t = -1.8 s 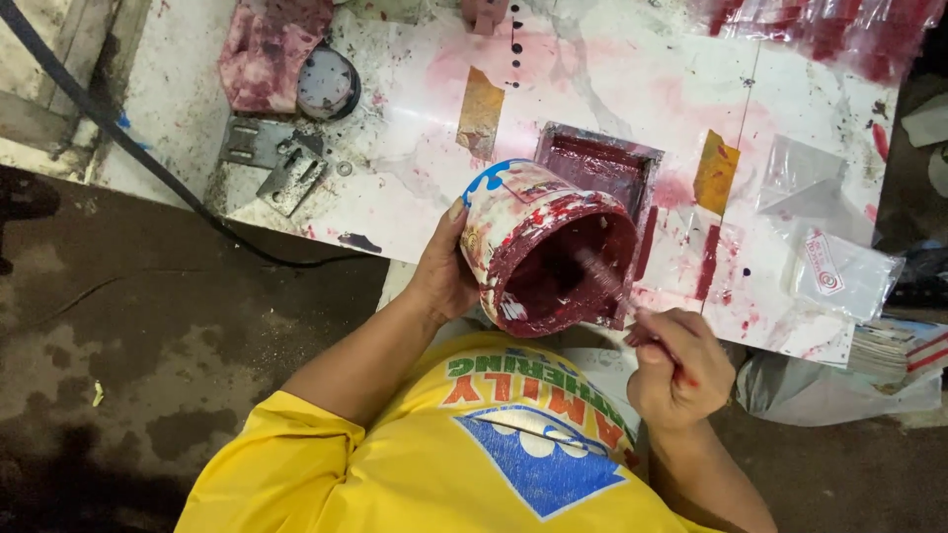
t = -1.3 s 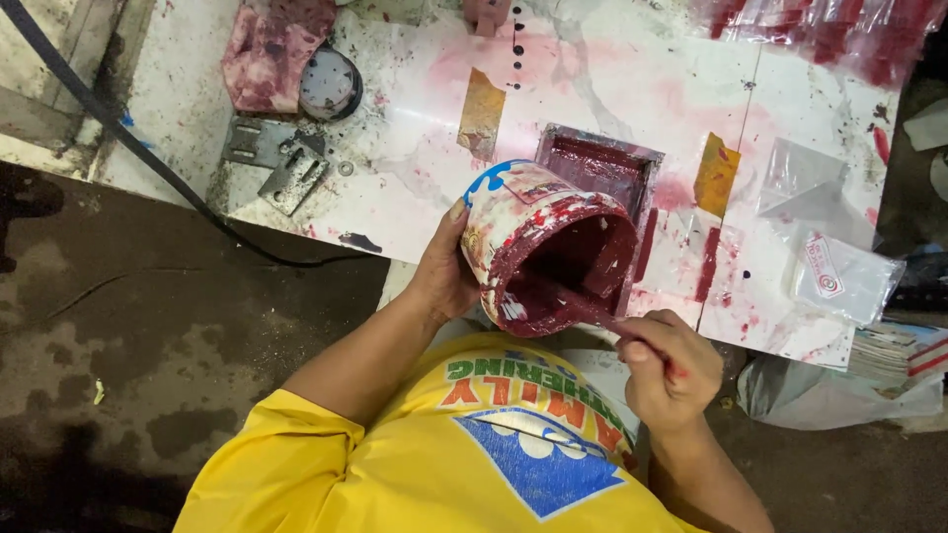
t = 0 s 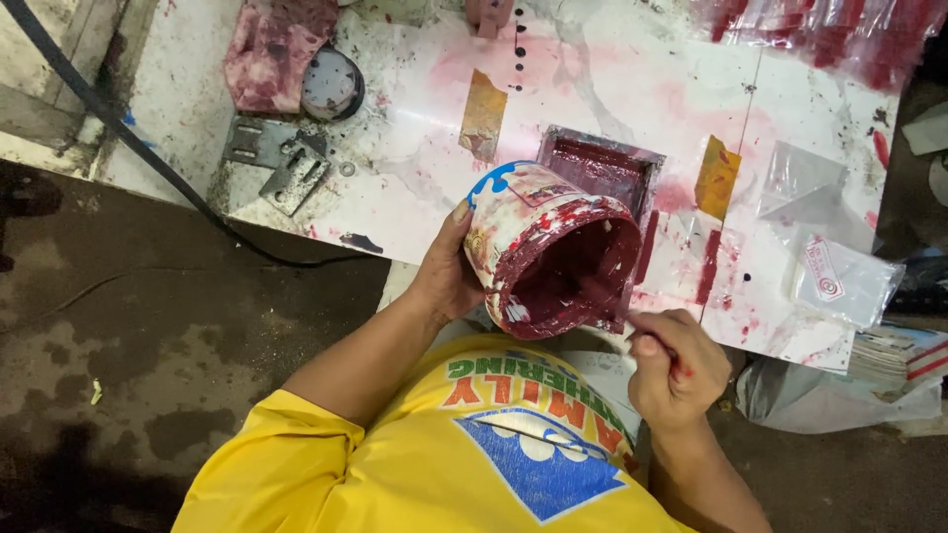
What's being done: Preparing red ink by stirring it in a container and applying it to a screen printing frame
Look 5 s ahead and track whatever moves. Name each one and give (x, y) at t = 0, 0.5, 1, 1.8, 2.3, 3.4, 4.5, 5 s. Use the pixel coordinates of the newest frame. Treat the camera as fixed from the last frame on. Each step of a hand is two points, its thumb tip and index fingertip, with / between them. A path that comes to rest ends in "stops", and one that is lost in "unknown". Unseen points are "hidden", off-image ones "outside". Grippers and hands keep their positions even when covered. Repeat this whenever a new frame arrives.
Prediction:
red ink-coated stirring stick: (621, 308) (628, 293) (630, 305) (615, 317) (627, 309) (608, 319) (617, 319) (605, 325)
right hand: (645, 328)/(633, 320) (656, 327)/(645, 314) (659, 337)/(647, 320) (636, 340)/(629, 328) (656, 344)/(645, 327) (655, 338)/(635, 328) (641, 331)/(629, 327) (635, 341)/(623, 331)

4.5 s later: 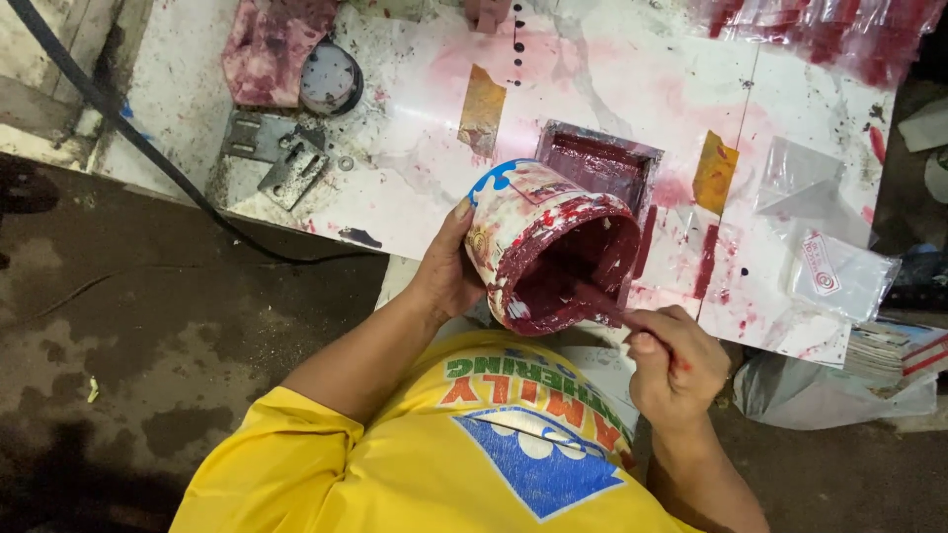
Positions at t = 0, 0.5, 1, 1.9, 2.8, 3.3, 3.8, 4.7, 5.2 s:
red ink-coated stirring stick: (616, 311) (605, 317) (614, 313) (632, 293) (588, 317) (618, 312) (620, 308) (610, 320) (619, 313)
right hand: (640, 322)/(629, 320) (634, 333)/(623, 323) (623, 341)/(622, 323) (654, 324)/(647, 310) (601, 356)/(602, 328) (624, 328)/(628, 321) (652, 325)/(637, 316) (648, 341)/(633, 327) (634, 328)/(628, 320)

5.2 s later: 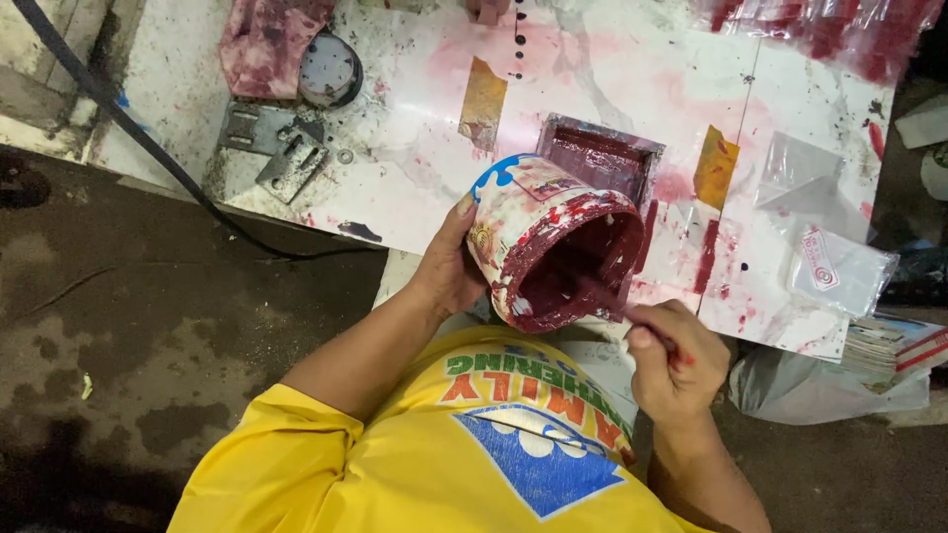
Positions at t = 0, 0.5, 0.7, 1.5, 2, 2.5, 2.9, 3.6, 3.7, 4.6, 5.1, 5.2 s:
red ink-coated stirring stick: (621, 308) (639, 293) (612, 315) (626, 303) (638, 289) (617, 313) (631, 298) (607, 312) (631, 299) (620, 316) (599, 297) (573, 317)
right hand: (636, 323)/(630, 315) (660, 327)/(655, 308) (656, 339)/(636, 324) (645, 315)/(634, 306) (661, 317)/(656, 302) (663, 334)/(642, 320) (650, 318)/(639, 305) (650, 335)/(632, 323) (659, 320)/(647, 307) (631, 332)/(624, 318) (610, 341)/(607, 309) (594, 355)/(581, 324)

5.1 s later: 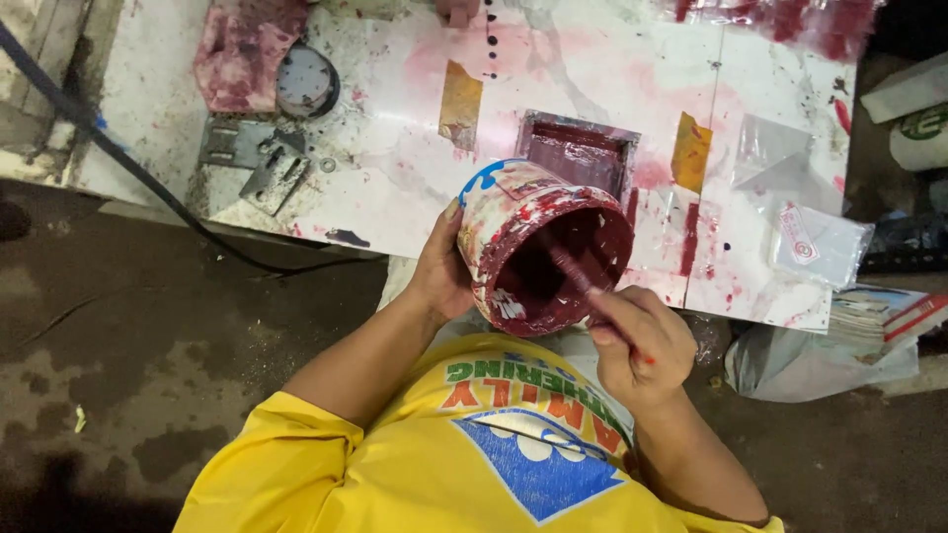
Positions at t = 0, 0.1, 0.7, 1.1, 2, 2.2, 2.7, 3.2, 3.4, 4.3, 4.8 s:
red ink-coated stirring stick: (585, 284) (561, 305) (600, 300) (622, 296) (642, 293) (600, 313) (631, 282) (618, 311) (631, 297) (611, 297) (618, 309)
left hand: (460, 206)/(505, 205) (459, 201)/(503, 199) (469, 191)/(511, 194) (467, 192)/(507, 191) (464, 204)/(507, 202) (463, 204)/(503, 196) (462, 185)/(504, 180) (477, 198)/(520, 192) (470, 195)/(514, 196) (447, 213)/(494, 204) (463, 220)/(499, 208)
right hand: (598, 325)/(594, 296) (584, 340)/(570, 312) (635, 328)/(623, 309) (663, 321)/(644, 307) (667, 326)/(656, 308) (648, 339)/(630, 319) (666, 321)/(655, 296) (644, 331)/(631, 315) (649, 318)/(640, 306) (634, 321)/(620, 301) (646, 333)/(632, 315)

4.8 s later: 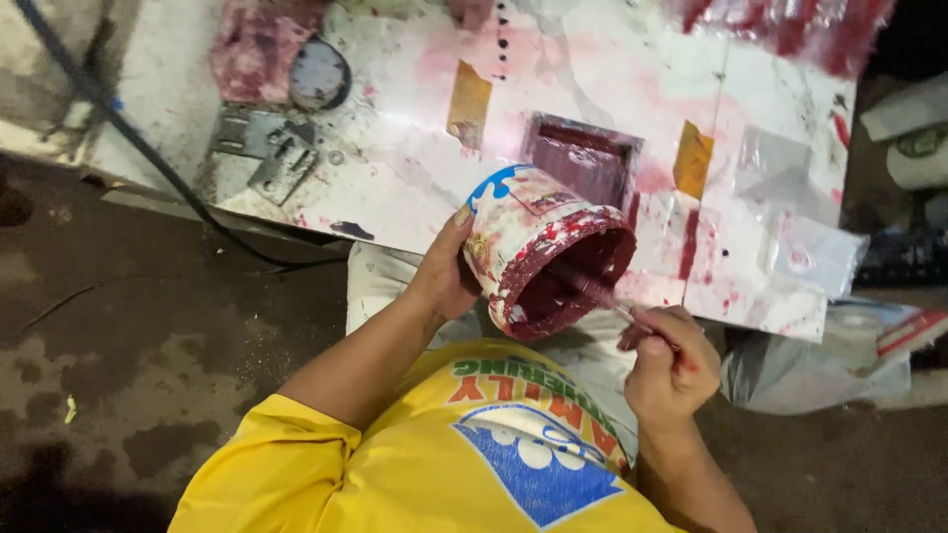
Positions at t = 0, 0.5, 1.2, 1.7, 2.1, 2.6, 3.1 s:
ink-stained white plastic tub: (548, 253) (547, 244) (540, 228) (525, 213) (521, 212) (509, 209) (503, 204)
red ink-coated stirring stick: (622, 308) (611, 317) (623, 272) (620, 270) (637, 265) (614, 249) (598, 244)
left hand: (471, 216)/(506, 206) (467, 206)/(503, 197) (461, 194)/(498, 191) (442, 181)/(479, 174) (440, 181)/(475, 172) (425, 181)/(470, 176) (421, 178)/(463, 171)
right hand: (650, 332)/(636, 314) (644, 342)/(622, 324) (639, 297)/(628, 280) (706, 315)/(684, 299) (731, 321)/(709, 300) (699, 278)/(679, 277) (689, 271)/(669, 264)

